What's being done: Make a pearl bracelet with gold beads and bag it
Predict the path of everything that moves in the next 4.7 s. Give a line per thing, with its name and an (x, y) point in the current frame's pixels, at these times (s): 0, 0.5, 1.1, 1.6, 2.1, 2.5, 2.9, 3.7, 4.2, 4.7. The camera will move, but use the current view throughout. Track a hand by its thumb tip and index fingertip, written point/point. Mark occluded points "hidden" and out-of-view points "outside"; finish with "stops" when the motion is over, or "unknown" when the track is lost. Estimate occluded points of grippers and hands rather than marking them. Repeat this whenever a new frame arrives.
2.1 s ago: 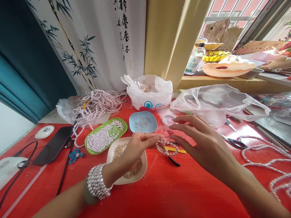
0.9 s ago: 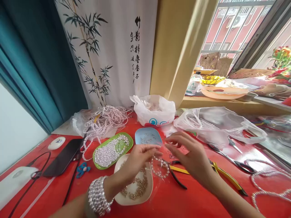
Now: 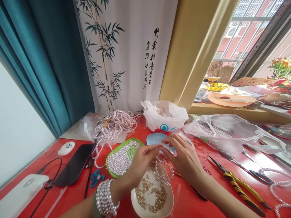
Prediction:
pearl bracelet with gold beads: (164, 170) (159, 165) (156, 153) (157, 161) (156, 160) (161, 179) outside outside outside outside
small clear plastic bag: (163, 167) (159, 163) (156, 150) (157, 158) (156, 157) (161, 177) outside outside outside outside
left hand: (162, 148)/(166, 148) (156, 144)/(161, 142) (151, 140)/(154, 140) (153, 142)/(156, 144) (152, 141)/(155, 143) (161, 153)/(160, 160) (199, 210)/(197, 210) outside outside outside
right hand: (163, 144)/(163, 146) (158, 141)/(157, 139) (175, 117)/(175, 120) (166, 96)/(167, 95) (168, 103)/(168, 101) (174, 125)/(164, 123) outside outside outside outside

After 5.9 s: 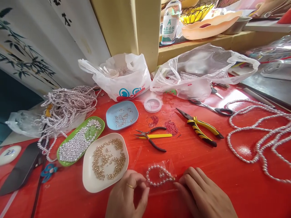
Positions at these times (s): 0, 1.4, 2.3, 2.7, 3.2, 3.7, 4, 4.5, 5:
round white wire spool: (153, 104) (153, 104) (153, 104) (153, 104) (150, 103) (126, 113) (123, 119) (113, 109) (101, 100)
left hand: (143, 186)/(144, 184) (141, 193)/(146, 192) (120, 185)/(128, 185) (123, 182)/(129, 183) (119, 164)/(123, 170) (114, 122)/(113, 105) (108, 123)/(112, 116) (98, 114)/(100, 110) (93, 112)/(93, 103)
right hand: (180, 180)/(181, 189) (172, 172)/(174, 165) (217, 44)/(211, 50) (198, 101)/(197, 105) (154, 109)/(153, 110) (132, 114)/(136, 117) (120, 104)/(124, 110) (134, 82)/(139, 92) (143, 85)/(149, 92)

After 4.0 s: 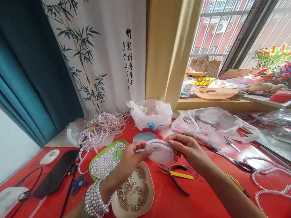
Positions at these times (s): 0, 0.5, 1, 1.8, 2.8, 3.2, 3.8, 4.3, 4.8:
round white wire spool: (159, 151) (150, 140) (142, 131) (123, 130) (133, 138) (142, 151) (148, 165) (151, 158) (144, 154)
left hand: (152, 151)/(152, 146) (145, 142)/(143, 139) (140, 140)/(137, 133) (129, 132)/(124, 127) (140, 145)/(141, 137) (148, 155)/(145, 155) (149, 160)/(154, 162) (149, 151)/(150, 143) (143, 144)/(141, 142)
right hand: (168, 141)/(165, 145) (177, 130)/(176, 135) (176, 130)/(179, 134) (193, 125)/(194, 127) (234, 122)/(235, 119) (227, 124)/(224, 119) (158, 150)/(167, 163) (158, 150)/(155, 153) (162, 146)/(160, 150)

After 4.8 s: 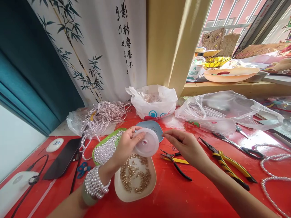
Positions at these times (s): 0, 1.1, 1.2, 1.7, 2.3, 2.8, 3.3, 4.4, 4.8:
round white wire spool: (146, 142) (144, 145) (145, 146) (152, 144) (177, 130) (174, 129) stops
left hand: (144, 133)/(143, 131) (145, 135)/(146, 133) (145, 137)/(148, 134) (153, 135)/(155, 132) (180, 124)/(181, 118) (172, 164)/(185, 176) (143, 137)/(144, 139) (141, 151)/(143, 155) (133, 158)/(138, 160)
right hand: (166, 135)/(163, 139) (167, 144)/(159, 145) (164, 147)/(156, 149) (164, 187)/(162, 199) (229, 212)/(205, 179) (179, 164)/(169, 153) (197, 127)/(192, 125) (151, 152)/(150, 155) (152, 151)/(151, 157)

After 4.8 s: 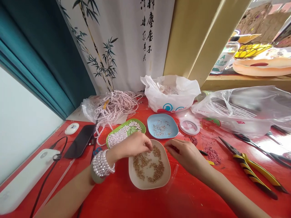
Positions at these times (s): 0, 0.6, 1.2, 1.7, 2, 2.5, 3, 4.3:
left hand: (148, 150)/(152, 153) (147, 153)/(148, 156) (163, 147)/(162, 146) (162, 147)/(161, 146) (162, 147)/(162, 146) (162, 148)/(163, 145) (158, 128)/(159, 128) (160, 121)/(162, 121)
right hand: (169, 146)/(166, 151) (166, 149)/(167, 153) (167, 158)/(169, 162) (169, 158)/(170, 161) (168, 158)/(169, 160) (165, 153)/(166, 159) (166, 153)/(165, 158) (164, 155)/(164, 160)

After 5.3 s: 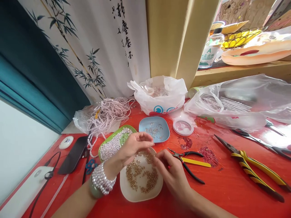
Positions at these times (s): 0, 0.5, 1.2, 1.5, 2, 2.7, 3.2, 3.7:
left hand: (154, 143)/(151, 140) (151, 149)/(152, 150) (152, 150)/(151, 149) (152, 151)/(152, 150) (124, 134)/(126, 135) (128, 135)/(129, 134) (146, 148)/(146, 146) (150, 152)/(149, 150)

